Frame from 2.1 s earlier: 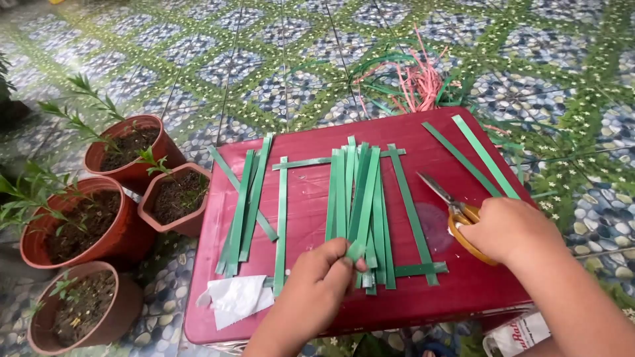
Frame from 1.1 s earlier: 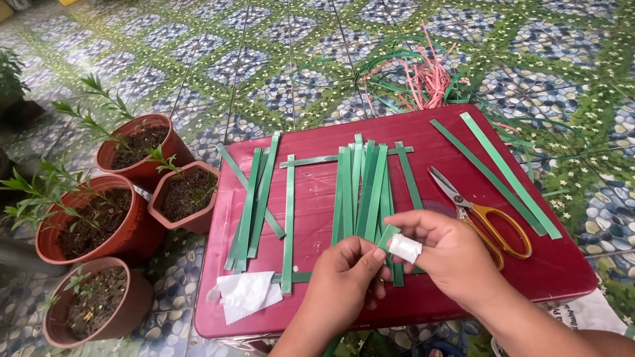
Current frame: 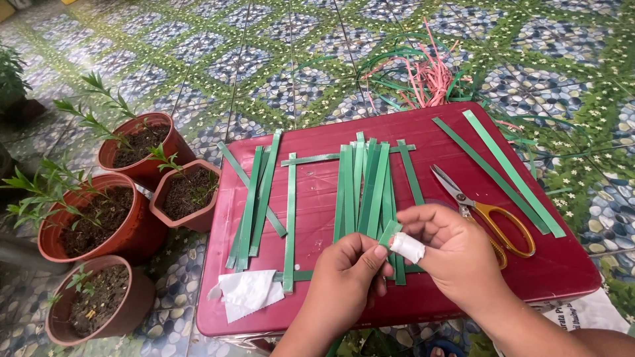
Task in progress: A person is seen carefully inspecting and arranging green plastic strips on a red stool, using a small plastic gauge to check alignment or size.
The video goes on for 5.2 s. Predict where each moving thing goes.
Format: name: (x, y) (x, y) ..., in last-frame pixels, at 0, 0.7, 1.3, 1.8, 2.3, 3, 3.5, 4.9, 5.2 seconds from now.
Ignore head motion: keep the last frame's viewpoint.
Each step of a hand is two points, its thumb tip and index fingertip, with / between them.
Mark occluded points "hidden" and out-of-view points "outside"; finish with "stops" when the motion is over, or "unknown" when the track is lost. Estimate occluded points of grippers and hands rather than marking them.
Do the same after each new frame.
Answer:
green plastic strip: (388, 235) (392, 242) (392, 243) (419, 211) (399, 192) (450, 180) (398, 204) (463, 234) (459, 230)
left hand: (384, 247)/(385, 265) (389, 253)/(390, 268) (389, 252)/(392, 271) (346, 261)/(346, 269) (327, 229)/(324, 210) (380, 253)/(388, 260) (324, 230)/(332, 218) (357, 256)/(357, 268) (339, 272)/(352, 272)
right hand: (395, 247)/(396, 217) (401, 241)/(394, 235) (403, 240)/(390, 236) (499, 168)/(495, 160) (491, 177)/(477, 160) (386, 246)/(380, 235) (414, 243)/(408, 231) (403, 240)/(400, 240) (397, 255)/(386, 245)

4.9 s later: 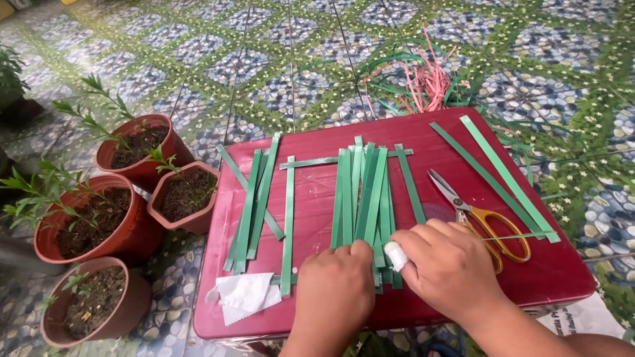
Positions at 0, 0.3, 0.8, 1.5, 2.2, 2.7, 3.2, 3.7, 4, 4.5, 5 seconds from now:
green plastic strip: (461, 241) (457, 237) (439, 236) (416, 246) (355, 178) (357, 180) (339, 196) stops
yellow-handled scissors: (472, 214) (472, 214) (472, 214) (472, 214) (473, 215) (474, 214) (477, 214) (475, 215) (477, 214) (485, 216) (487, 215)
left hand: (356, 262)/(356, 274) (339, 278)/(351, 277) (334, 262)/(339, 260) (351, 274)/(354, 272) (330, 239)/(348, 239) (328, 242)/(342, 240) (312, 256)/(322, 256) stops
right hand: (403, 246)/(399, 246) (396, 261)/(385, 251) (406, 251)/(392, 238) (402, 256)/(386, 245) (443, 233)/(444, 207) (439, 231)/(438, 206) (433, 228)/(442, 201) (450, 231)/(447, 201) (445, 231)/(452, 206) (431, 227)/(451, 215) (430, 226)/(456, 209)

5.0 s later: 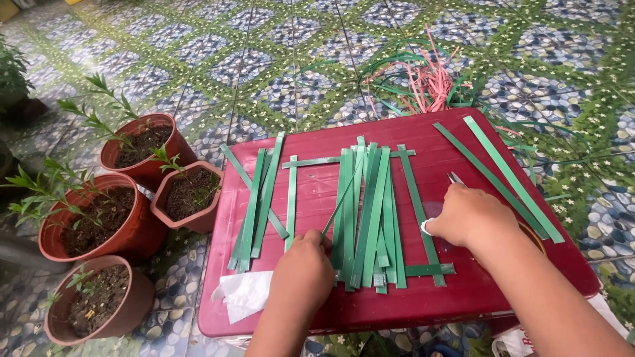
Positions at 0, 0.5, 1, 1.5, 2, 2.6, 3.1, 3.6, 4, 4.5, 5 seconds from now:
green plastic strip: (343, 194) (329, 198) (348, 196) (347, 197) (347, 189) (368, 183) (363, 185) (364, 185) (360, 182) stops
small clear plastic protractor: (433, 213) (435, 205) (376, 250) (374, 248) (372, 248) (383, 242) stops
left hand: (313, 258)/(325, 251) (321, 248)/(342, 221) (350, 229)/(354, 232) (349, 228)/(352, 243) (350, 227)/(349, 244) (364, 245)/(368, 230) stops
right hand: (430, 224)/(455, 207) (439, 201)/(434, 198) (378, 262)/(370, 242) (373, 260)/(364, 244) (372, 260)/(364, 249) (379, 254)/(370, 244) (376, 253)/(367, 241) (375, 257)/(365, 240) (375, 259)/(362, 241) (372, 260)/(363, 245) (373, 260)/(368, 256)

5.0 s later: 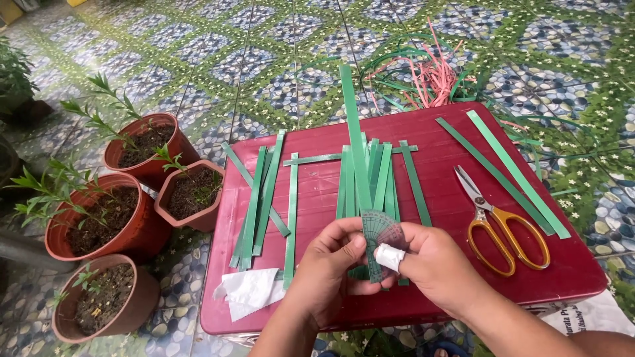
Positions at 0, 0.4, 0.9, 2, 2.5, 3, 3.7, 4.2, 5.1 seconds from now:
green plastic strip: (360, 177) (362, 175) (361, 174) (359, 179) (343, 189) (342, 189) (326, 203) (385, 203) (387, 210)
small clear plastic protractor: (382, 240) (383, 241) (382, 239) (383, 243) (375, 256) (375, 257) (382, 236) (401, 213) (399, 216)
left hand: (365, 240)/(368, 226) (366, 242)/(369, 228) (366, 239)/(370, 226) (362, 240)/(366, 226) (349, 237)/(357, 235) (348, 240)/(350, 253) (332, 238)/(333, 257) (373, 257)/(358, 279) (377, 262)/(369, 283)
right hand: (375, 256)/(370, 252) (377, 258)/(369, 251) (379, 257)/(369, 251) (379, 257)/(372, 261) (374, 266)/(376, 274) (371, 267)/(373, 275) (392, 248)/(381, 239) (394, 228)/(390, 215) (391, 230)/(390, 221)

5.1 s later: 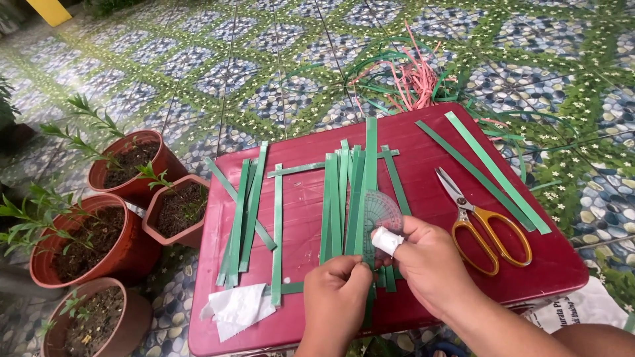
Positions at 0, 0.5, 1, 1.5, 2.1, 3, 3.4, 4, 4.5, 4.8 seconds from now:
green plastic strip: (369, 218) (369, 219) (372, 218) (343, 270) (337, 267) (371, 272) (370, 274) (366, 276) (342, 278) (341, 277)
small clear plastic protractor: (382, 223) (382, 222) (385, 222) (352, 263) (350, 265) (382, 222) (381, 224) (396, 209) (414, 199) (405, 221)
left hand: (362, 272)/(355, 294) (361, 270)/(353, 294) (366, 270)/(356, 292) (325, 247)/(347, 235) (319, 250)/(328, 260) (362, 267)/(364, 290) (362, 270)/(365, 289) (360, 258)/(377, 264) (331, 236)/(362, 231) (334, 235)/(358, 238)
right hand: (375, 238)/(374, 229) (374, 236)/(373, 231) (379, 238)/(377, 229) (350, 277)/(349, 277) (349, 282)/(346, 279) (377, 240)/(372, 230) (377, 241)/(373, 233) (394, 228)/(385, 214) (421, 217)/(411, 201) (417, 222)/(405, 202)

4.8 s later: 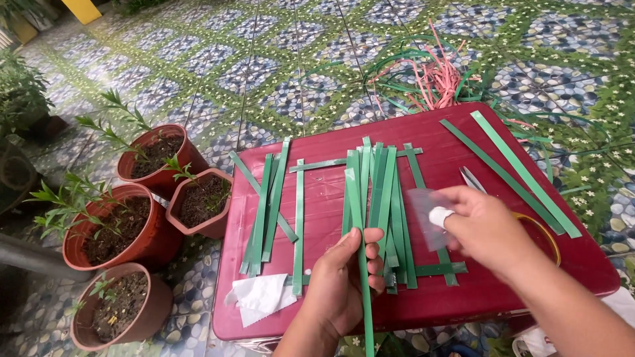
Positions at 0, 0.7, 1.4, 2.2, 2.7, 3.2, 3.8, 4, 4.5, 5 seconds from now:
green plastic strip: (363, 270) (396, 280) (396, 285) (400, 285) (397, 288) (397, 288) (374, 276) (382, 274) (363, 232) (360, 214)
small clear plastic protractor: (429, 217) (455, 204) stops
left hand: (357, 228)/(381, 233) (407, 256)/(401, 272) (408, 261)/(399, 278) (410, 263)/(393, 285) (409, 266)/(401, 284) (409, 264)/(397, 286) (377, 242)/(366, 269) (366, 236)/(362, 247) (297, 215)/(314, 215) (266, 210)/(290, 205)
right hand: (441, 219)/(429, 200) (408, 239)/(402, 242) (411, 233)/(406, 236) (413, 228)/(404, 230) (409, 246)/(411, 246) (413, 236)/(398, 231) (424, 247)/(411, 241) (405, 267)/(392, 267) (435, 251)/(414, 245) (450, 231)/(427, 216)

